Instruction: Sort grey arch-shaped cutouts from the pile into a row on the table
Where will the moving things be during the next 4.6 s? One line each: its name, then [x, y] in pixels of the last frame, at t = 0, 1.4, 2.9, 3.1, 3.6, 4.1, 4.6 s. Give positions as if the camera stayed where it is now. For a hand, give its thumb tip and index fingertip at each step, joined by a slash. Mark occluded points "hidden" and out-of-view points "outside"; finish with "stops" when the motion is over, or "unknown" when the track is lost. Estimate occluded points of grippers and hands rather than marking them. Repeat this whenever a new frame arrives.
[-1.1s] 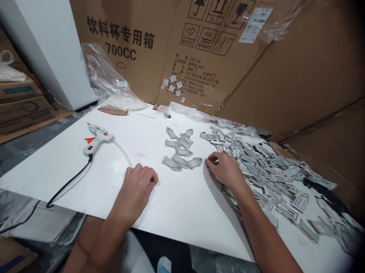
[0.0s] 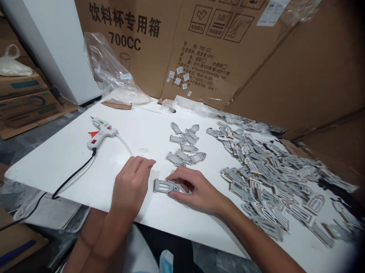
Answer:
left hand: [148, 165]/[155, 165] [162, 186]/[172, 192] [165, 187]/[173, 188] [167, 187]/[174, 186] stops
right hand: [171, 192]/[168, 183] [178, 173]/[181, 181] [176, 175]/[180, 181] [175, 177]/[178, 182] [176, 174]/[179, 180] [181, 165]/[180, 176] [180, 170]/[181, 182]

